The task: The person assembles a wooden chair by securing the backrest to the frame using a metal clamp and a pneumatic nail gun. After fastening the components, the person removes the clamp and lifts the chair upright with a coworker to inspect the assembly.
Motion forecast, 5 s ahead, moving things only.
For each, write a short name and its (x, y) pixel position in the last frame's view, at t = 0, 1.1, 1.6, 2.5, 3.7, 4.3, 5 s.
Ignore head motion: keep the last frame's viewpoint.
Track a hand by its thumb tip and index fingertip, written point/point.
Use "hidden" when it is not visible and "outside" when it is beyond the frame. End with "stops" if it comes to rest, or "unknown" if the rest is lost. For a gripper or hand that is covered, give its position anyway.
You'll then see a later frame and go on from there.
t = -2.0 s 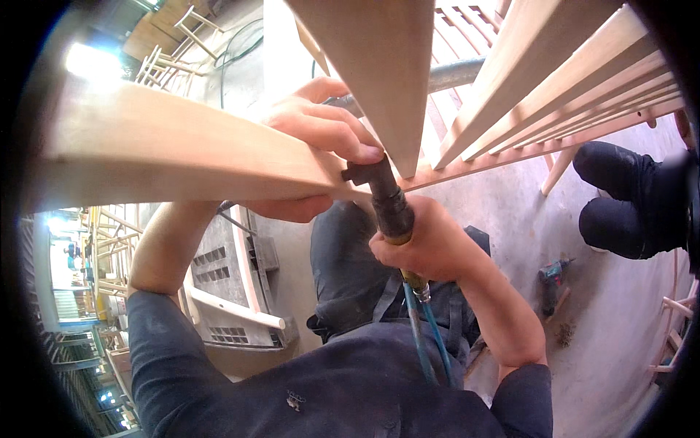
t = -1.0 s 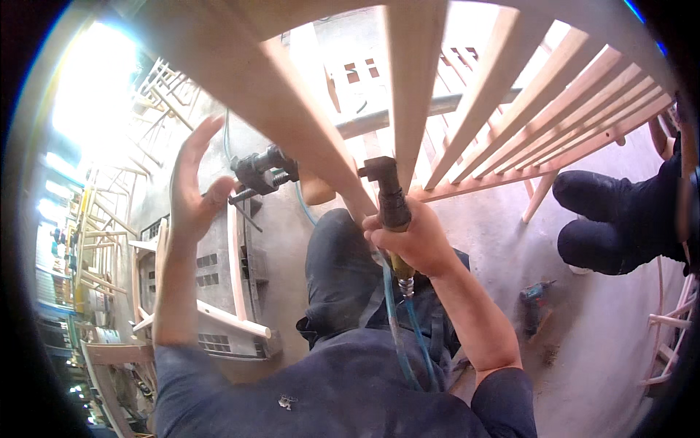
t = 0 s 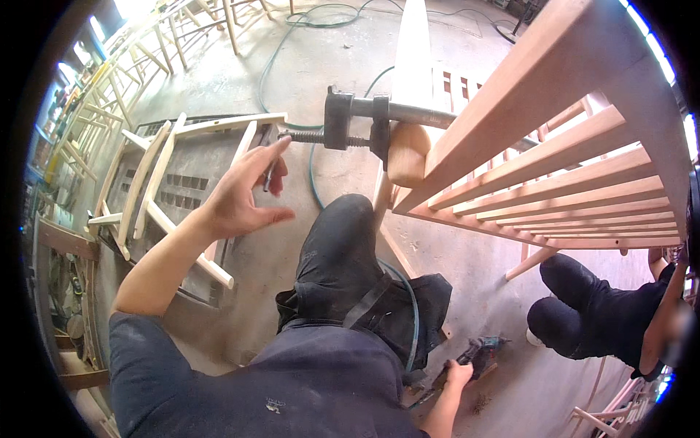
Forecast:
long metal pipe clamp: (421, 115) (430, 118) (436, 114) (404, 83) (278, 170) (311, 198) (311, 126)
left hand: (295, 210)/(292, 140) (257, 142)/(274, 138) (331, 154)/(335, 105) (189, 137)/(215, 94) (260, 320)/(259, 315) (277, 318)/(271, 318) (433, 103)/(432, 95)
right hand: (451, 362)/(458, 360) (415, 373)/(412, 377) (404, 372)/(402, 376) (378, 97)/(360, 69) (249, 248)/(261, 244) (319, 264)/(307, 241) unknown

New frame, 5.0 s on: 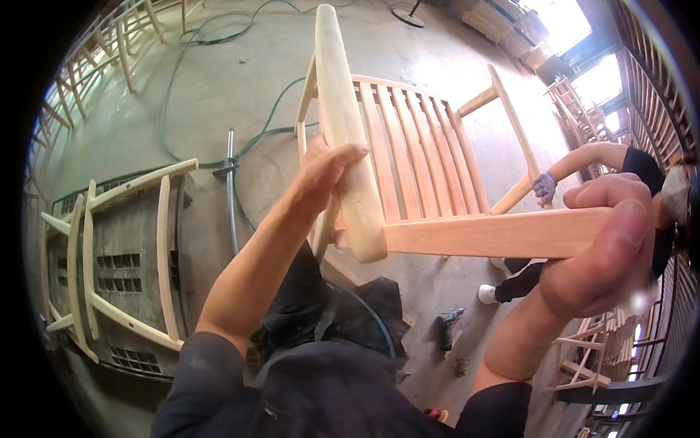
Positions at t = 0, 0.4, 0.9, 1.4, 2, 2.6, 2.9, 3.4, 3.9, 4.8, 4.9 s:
slatted wooden armchair: (432, 208) (422, 204) (378, 196) (545, 196) (403, 209) (409, 208) (416, 209) (413, 209) (407, 209) (395, 199) (408, 205)
left hand: (366, 150)/(356, 131) (354, 146)/(353, 136) (346, 142)/(346, 135) (340, 144)/(344, 146) (391, 254)/(370, 214) (378, 249)/(334, 192) (292, 256)/(250, 160) (280, 278)/(261, 191) (313, 236)/(302, 191) (235, 144)/(212, 129) (287, 200)/(264, 150)
right hand: (630, 215)/(590, 207) (607, 208)/(585, 191) (580, 190)/(565, 162) (545, 210)/(555, 186) (535, 133)/(549, 123) (458, 240)/(483, 233) (417, 247)/(436, 234) (421, 342)/(434, 341) (393, 353)/(417, 357) stops

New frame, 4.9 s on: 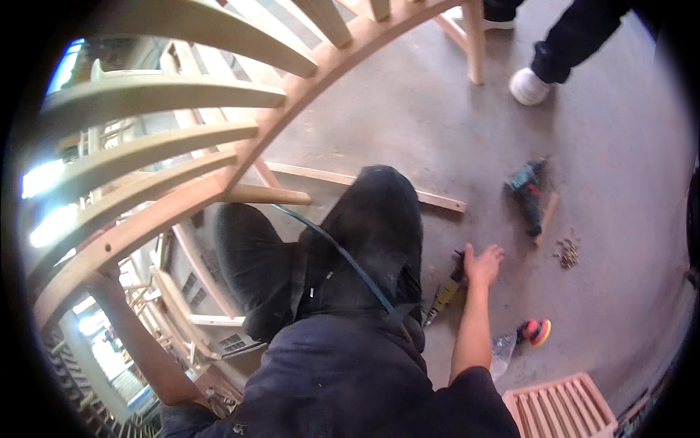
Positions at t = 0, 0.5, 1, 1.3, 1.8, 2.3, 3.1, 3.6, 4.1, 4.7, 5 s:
slatted wooden armchair: (301, 66) (192, 125) (62, 240) (71, 255) (207, 13) (177, 68) (53, 239) (62, 272) (67, 274) (65, 234) (56, 221)
left hand: (90, 280)/(96, 232) (103, 235)/(115, 194) (91, 179)/(112, 175) (96, 181)/(117, 182) (127, 174)/(125, 160) (121, 183)/(117, 174) (105, 182)/(120, 176) (100, 175)/(117, 174) (97, 185)/(113, 184) (95, 182)/(107, 182) (99, 171)/(102, 171)
right hand: (470, 247)/(498, 247) (477, 262)/(495, 256) (78, 349)/(48, 281) unknown

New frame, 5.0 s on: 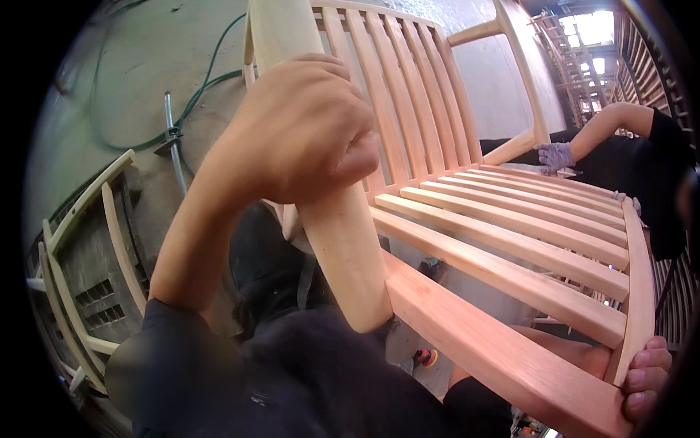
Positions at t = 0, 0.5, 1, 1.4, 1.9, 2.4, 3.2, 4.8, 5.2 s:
slatted wooden armchair: (432, 183) (451, 187) (467, 218) (497, 232) (483, 266) (441, 265) (430, 266) (414, 193) (431, 233)
left hand: (354, 138)/(331, 131) (350, 146)/(328, 133) (351, 146)/(333, 132) (344, 147)/(330, 134) (355, 135)/(331, 131) (328, 119)/(320, 99) (326, 99)/(333, 88) (399, 75)/(343, 49) (405, 264)/(362, 177)

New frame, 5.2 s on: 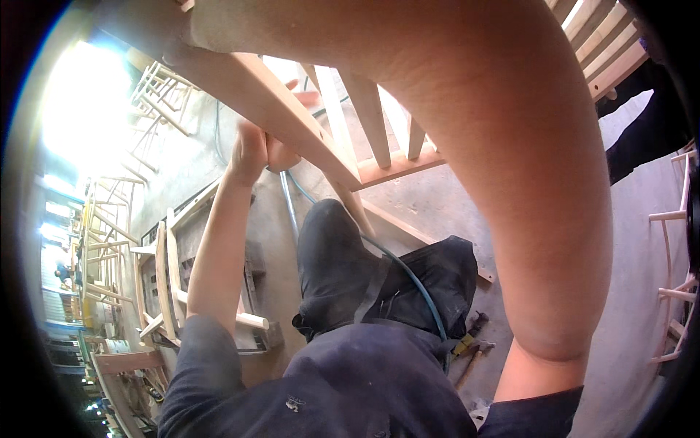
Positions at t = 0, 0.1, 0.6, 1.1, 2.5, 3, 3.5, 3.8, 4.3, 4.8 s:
slatted wooden armchair: (388, 131) (385, 133) (388, 126) (283, 97) (331, 94) (416, 125) (353, 117) (320, 68) outside outside
left hand: (291, 115)/(299, 96) (294, 160)/(304, 122) (289, 140)/(305, 114) (342, 152)/(294, 114) (325, 161)/(314, 135) (312, 162)/(285, 133) (332, 151)/(296, 131) (310, 174)/(292, 137) (233, 382)/(231, 375) (231, 340)/(238, 342)

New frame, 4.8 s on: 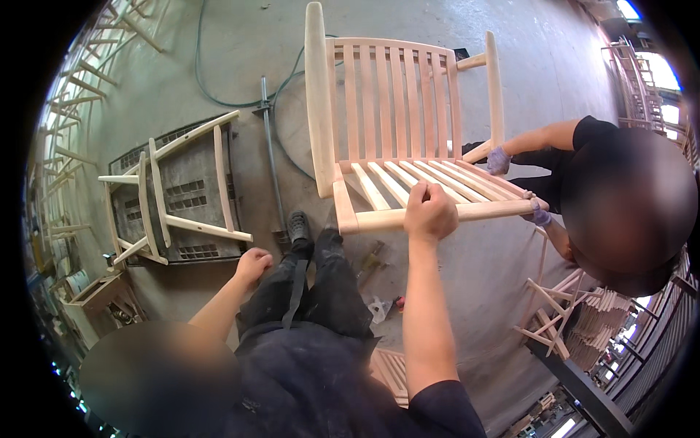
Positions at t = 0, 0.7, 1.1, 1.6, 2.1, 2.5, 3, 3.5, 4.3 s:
slatted wooden armchair: (405, 164) (418, 157) (404, 145) (403, 150) (415, 149) (416, 139) (420, 128) (412, 131) (407, 140)
left hand: (270, 259)/(269, 259) (299, 216)/(306, 195) (296, 204)/(322, 195) (307, 199)/(324, 198) (298, 123)/(306, 106) (302, 66)/(322, 55) (290, 52)/(301, 46) (282, 50)/(289, 44) (254, 79)/(268, 77)
right hand: (423, 185)/(423, 197) (404, 202)/(408, 208) (395, 219)/(431, 220) (383, 226)/(371, 226) (375, 212)/(364, 212) (370, 236)/(353, 230) (370, 243)/(364, 247) (379, 239)/(366, 239) (419, 282)/(421, 269)

